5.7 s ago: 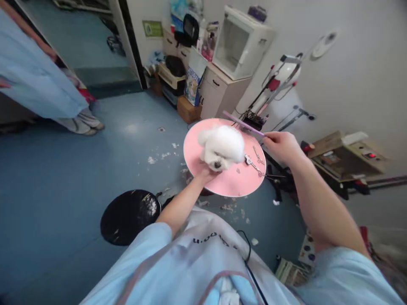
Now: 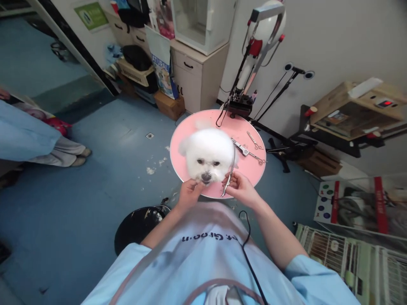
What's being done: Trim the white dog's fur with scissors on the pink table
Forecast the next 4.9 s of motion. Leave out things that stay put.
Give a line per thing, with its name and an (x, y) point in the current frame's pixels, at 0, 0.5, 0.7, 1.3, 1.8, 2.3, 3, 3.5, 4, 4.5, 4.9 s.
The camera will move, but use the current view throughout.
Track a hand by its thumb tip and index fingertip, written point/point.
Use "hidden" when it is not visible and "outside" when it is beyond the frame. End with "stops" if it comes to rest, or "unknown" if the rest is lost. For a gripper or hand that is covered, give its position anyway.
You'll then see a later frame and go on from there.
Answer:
white fluffy dog: (209, 152) (201, 152) (198, 155) (185, 155) (185, 156) (192, 154) (194, 154) (198, 152) (200, 152) stops
curved silver scissors: (230, 174) (240, 149) (237, 150) (200, 133) (205, 133) (215, 137) (230, 147) (226, 144) (231, 156) (228, 167) (226, 171)
left hand: (206, 183)/(203, 190) (197, 183)/(203, 185) (194, 183)/(201, 187) (184, 185)/(191, 190) (183, 187)/(190, 193) (187, 187)/(192, 194) (189, 184)/(194, 187) (192, 184)/(197, 185) (192, 183)/(196, 188) (193, 181)/(196, 185) (197, 181)/(198, 187)
right hand: (223, 188)/(224, 179) (248, 171)/(243, 165) (251, 156)/(243, 150) (222, 128)/(215, 130) (222, 130)/(219, 132) (230, 149)/(228, 145) (237, 166)/(235, 157) (240, 165)/(238, 160) (237, 174)/(236, 168) (226, 184)/(226, 175) (219, 189)/(219, 179)

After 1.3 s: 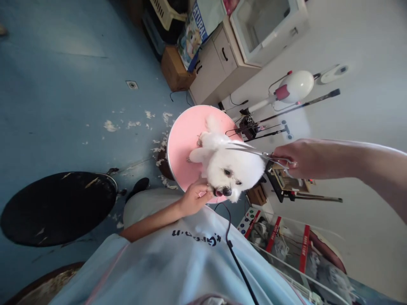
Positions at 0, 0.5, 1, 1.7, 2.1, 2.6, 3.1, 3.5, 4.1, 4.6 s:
white fluffy dog: (228, 161) (226, 161) (230, 162) (234, 164) (237, 164) (238, 164) (237, 163) (242, 165) (232, 160) (224, 160)
curved silver scissors: (261, 153) (263, 155) (270, 165) (272, 178) (267, 172) (260, 182) (250, 189) (248, 191) (256, 174) (251, 166)
left hand: (216, 191)/(217, 198) (213, 192)/(213, 200) (214, 193)/(211, 200) (220, 192)/(218, 195) (222, 193)/(219, 194) (222, 192)/(216, 196) (222, 190)/(216, 192) (229, 192)/(222, 196) (225, 194)/(223, 202) (221, 194)/(218, 202)
right hand: (294, 167)/(291, 167) (289, 167)/(286, 167) (284, 186)/(281, 180) (273, 198)/(271, 188) (271, 197)/(269, 190) (259, 200)/(257, 194) (244, 203)/(244, 195) (237, 205)/(238, 196) (291, 192)/(281, 189) (288, 177)/(277, 177)

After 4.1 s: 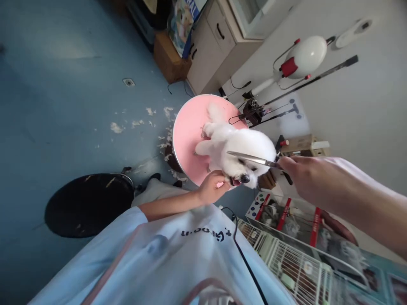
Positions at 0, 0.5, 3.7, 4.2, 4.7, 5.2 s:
white fluffy dog: (235, 150) (227, 150) (237, 161) (239, 163) (241, 166) (243, 169)
purple grooming comb: hidden hidden (273, 197) (250, 178) (265, 203) (236, 177)
curved silver scissors: (261, 161) (254, 154) (255, 223) (234, 222) (255, 245) (244, 218)
left hand: (231, 183)/(230, 190) (227, 184)/(225, 190) (235, 172)/(238, 178) unknown
right hand: (296, 176)/(286, 174) (293, 162)/(281, 163) (253, 212)/(247, 207) (238, 214)/(232, 211) (252, 215)/(247, 210) (230, 184)/(226, 187)

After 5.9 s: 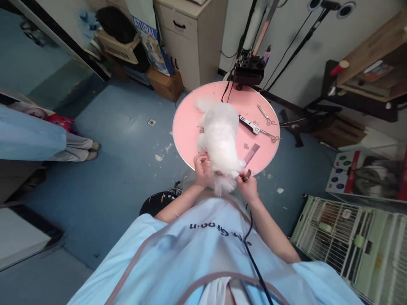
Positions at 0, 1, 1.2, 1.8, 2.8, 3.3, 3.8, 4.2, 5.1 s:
white fluffy dog: (220, 142) (218, 143) (218, 143) (221, 140) (221, 141) (221, 142) (225, 146) (224, 145) (230, 145)
curved silver scissors: (245, 176) (239, 173) (238, 172) hidden (239, 164) (242, 157) (245, 150) (245, 152) (253, 143)
left hand: (210, 164)/(210, 161) (216, 177)/(217, 178) (218, 173)/(216, 172) (224, 176)/(223, 166) (222, 174)/(223, 169) (218, 165)/(218, 157) (225, 166)/(230, 162) (220, 165)/(225, 160) (229, 169)/(231, 172)
right hand: (235, 176)/(233, 176) (230, 174)/(228, 172) (229, 173)/(227, 170) (235, 175)/(234, 172) (226, 169)/(229, 162) (228, 167)/(225, 160) (234, 166)/(229, 164) (232, 168)/(228, 165) (256, 149)/(256, 147)

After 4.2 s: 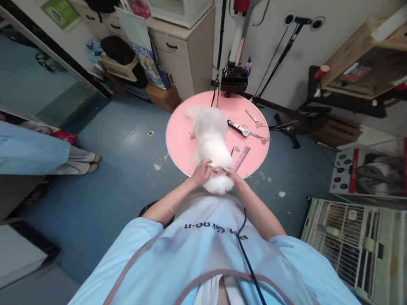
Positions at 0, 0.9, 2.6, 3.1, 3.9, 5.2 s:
curved silver scissors: (232, 153) (243, 145) stops
thin metal forceps: hidden hidden hidden (266, 107) hidden (294, 197)
left hand: (209, 167)/(213, 162) (218, 170)/(220, 174) (218, 167)/(222, 173) (220, 165)/(223, 170) (222, 172)/(224, 168) (229, 171)/(228, 167)
right hand: (220, 169)/(217, 167) (247, 151)/(246, 149) (222, 46)/(227, 45) (279, 83)/(280, 99) (275, 252)/(271, 246) (284, 200)/(288, 205)

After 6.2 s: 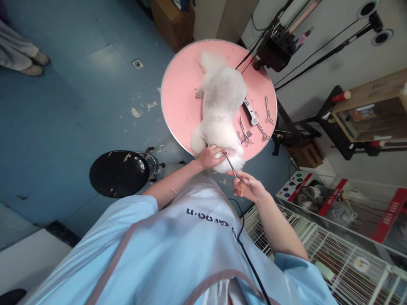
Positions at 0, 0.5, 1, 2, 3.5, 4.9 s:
thin metal forceps: (234, 172) (233, 171) (236, 168) (231, 165) (232, 166) (229, 163)
right hand: (244, 181)/(230, 174) (240, 179)/(230, 173) (243, 175)/(231, 170) (235, 168)/(228, 162) (239, 169)/(229, 169) (244, 170)/(226, 166)

